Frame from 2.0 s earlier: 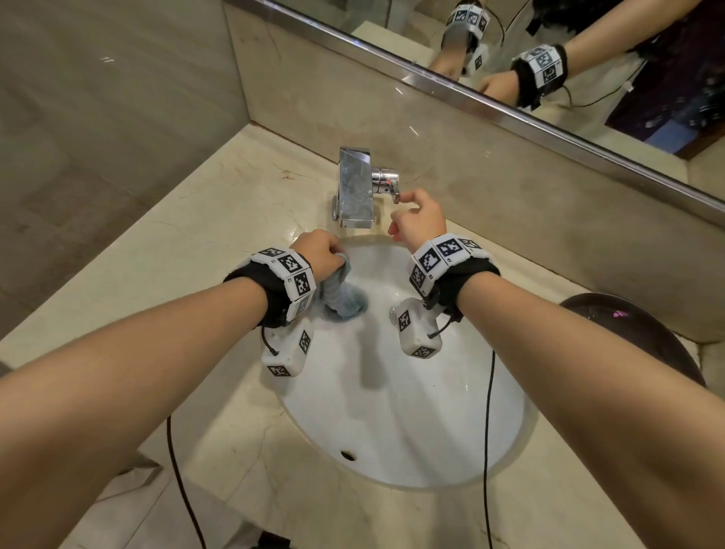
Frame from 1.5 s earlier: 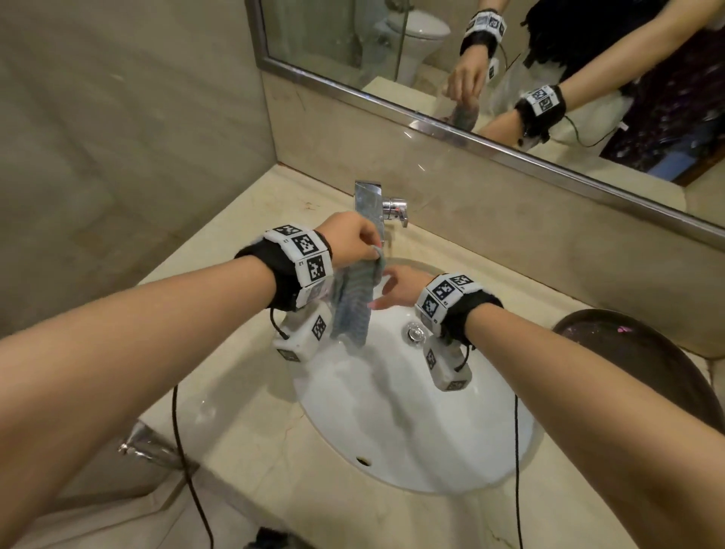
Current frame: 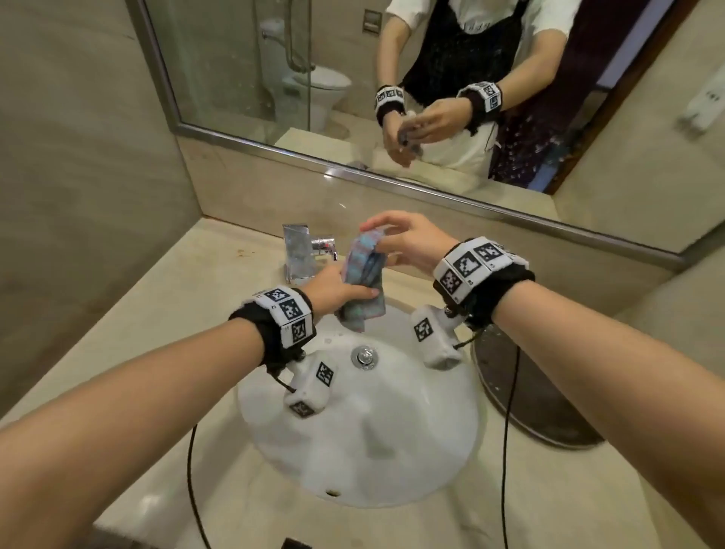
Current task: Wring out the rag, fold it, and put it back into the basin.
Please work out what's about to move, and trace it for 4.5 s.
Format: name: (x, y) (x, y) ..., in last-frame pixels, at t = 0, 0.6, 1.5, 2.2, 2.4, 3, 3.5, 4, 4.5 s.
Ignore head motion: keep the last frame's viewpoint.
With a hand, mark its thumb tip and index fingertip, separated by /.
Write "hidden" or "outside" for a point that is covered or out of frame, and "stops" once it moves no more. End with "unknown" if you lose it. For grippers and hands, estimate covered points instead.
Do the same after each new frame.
blue and pink striped rag: (364, 278) (379, 300) (371, 282) (385, 295) (389, 292) (381, 301) (382, 294) stops
left hand: (380, 292)/(379, 278) (373, 322)/(374, 314) (387, 285)/(381, 276) (375, 296)/(380, 278) (379, 295)/(382, 281) (384, 312)/(381, 297) (363, 296)/(365, 287) (386, 283)/(388, 304) (384, 304)/(371, 302)
right hand: (374, 247)/(359, 229) (384, 293)/(385, 281) (387, 301)/(379, 251) (383, 319)/(401, 311) (384, 310)/(393, 309) (385, 304)/(396, 297) (379, 314)/(396, 312) (385, 306)/(377, 263) (389, 290)/(391, 283)

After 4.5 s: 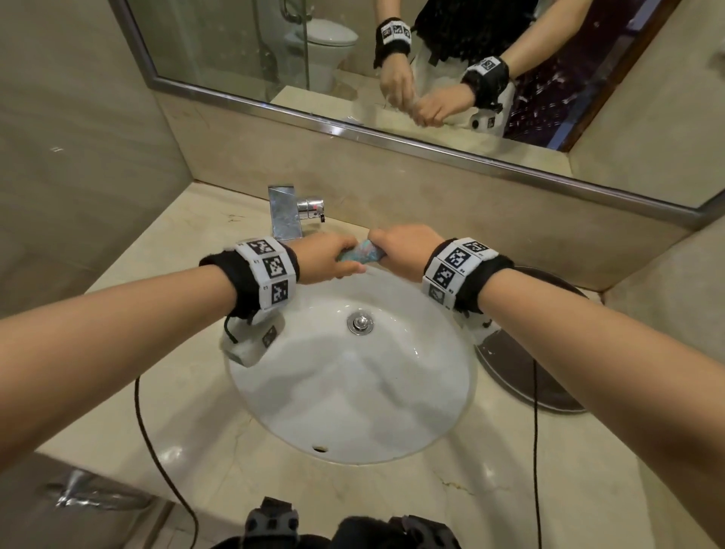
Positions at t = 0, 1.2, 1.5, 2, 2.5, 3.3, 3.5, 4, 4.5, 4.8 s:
blue and pink striped rag: (362, 252) (358, 236) (361, 247) (353, 251) (352, 261) (285, 283) (253, 297) (128, 300) (55, 299) (50, 317)
left hand: (366, 265)/(353, 263) (364, 227)/(363, 244) (367, 233)/(375, 263) (346, 244)/(329, 240) (349, 257)/(332, 241) (282, 296)/(261, 267) (245, 307)/(226, 275) (104, 293)/(118, 289) (4, 295)/outside (12, 270)/(21, 284)
right hand: (373, 251)/(376, 245) (366, 264)/(364, 205) (372, 234)/(381, 232) (361, 259)/(375, 274) (356, 278)/(368, 284) (285, 265)/(279, 260) (237, 277)/(242, 276) (149, 272)/(130, 280) (71, 244)/(53, 246) (7, 221)/outside

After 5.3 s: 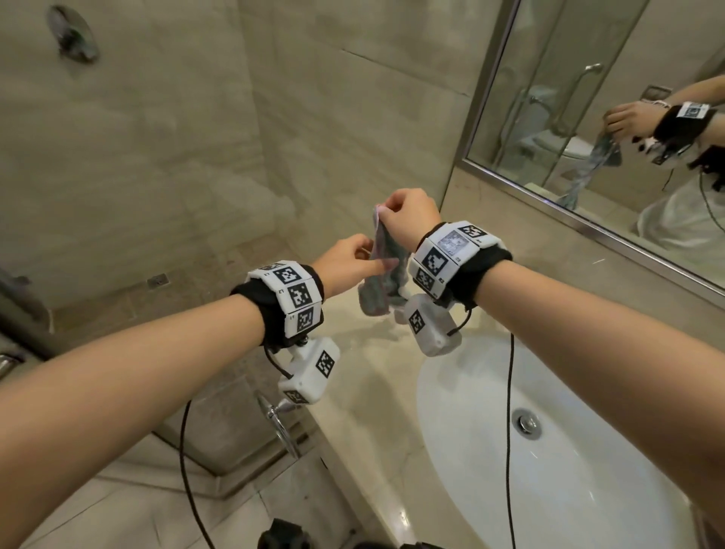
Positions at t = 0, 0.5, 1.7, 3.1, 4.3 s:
blue and pink striped rag: (385, 272) (379, 259) (376, 274) (386, 255) (352, 340)
left hand: (392, 261)/(382, 257) (326, 221)/(332, 219) (349, 228)/(344, 256) (336, 211)/(336, 218) (313, 369)/(317, 365)
right hand: (378, 205)/(378, 212) (426, 194)/(425, 204) (431, 211)/(434, 223) (430, 215)/(433, 218) (415, 349)/(406, 348)

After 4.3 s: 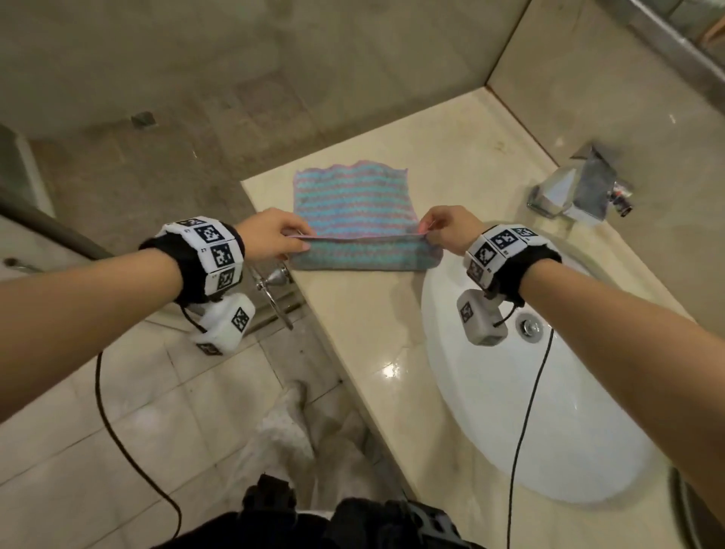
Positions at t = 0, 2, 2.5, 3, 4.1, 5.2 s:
blue and pink striped rag: (357, 218) (349, 205) (350, 205) (360, 210) (329, 209) (321, 208)
left hand: (307, 246)/(312, 241) (306, 213)/(312, 212) (330, 220)/(337, 219) (324, 239)/(332, 204) (309, 198)/(305, 179) (308, 227)/(317, 192)
right hand: (432, 239)/(422, 236) (399, 221)/(414, 225) (398, 221)/(405, 218) (417, 214)/(414, 222) (361, 198)/(357, 201) (331, 234)/(342, 185)

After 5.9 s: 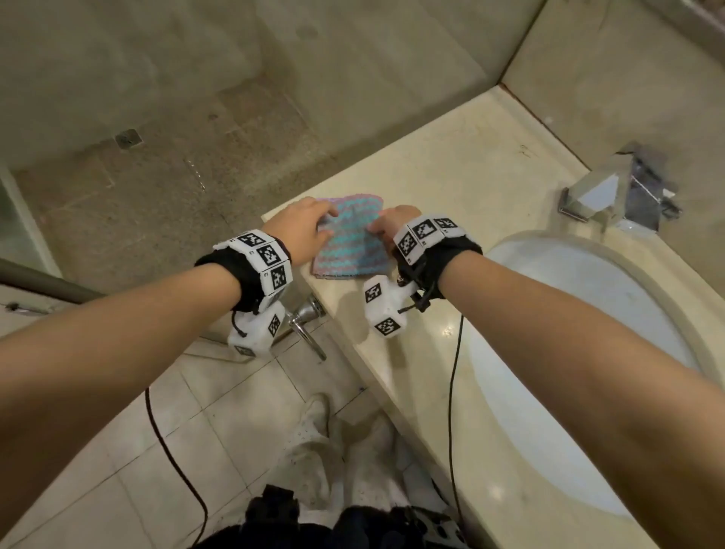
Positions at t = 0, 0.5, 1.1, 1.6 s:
blue and pink striped rag: (350, 237) (437, 228) (707, 402) outside
left hand: (330, 227)/(335, 210) (420, 205)/(414, 239) (662, 373)/(692, 365) outside
right hand: (364, 225)/(374, 218) (459, 212)/(460, 194) outside outside

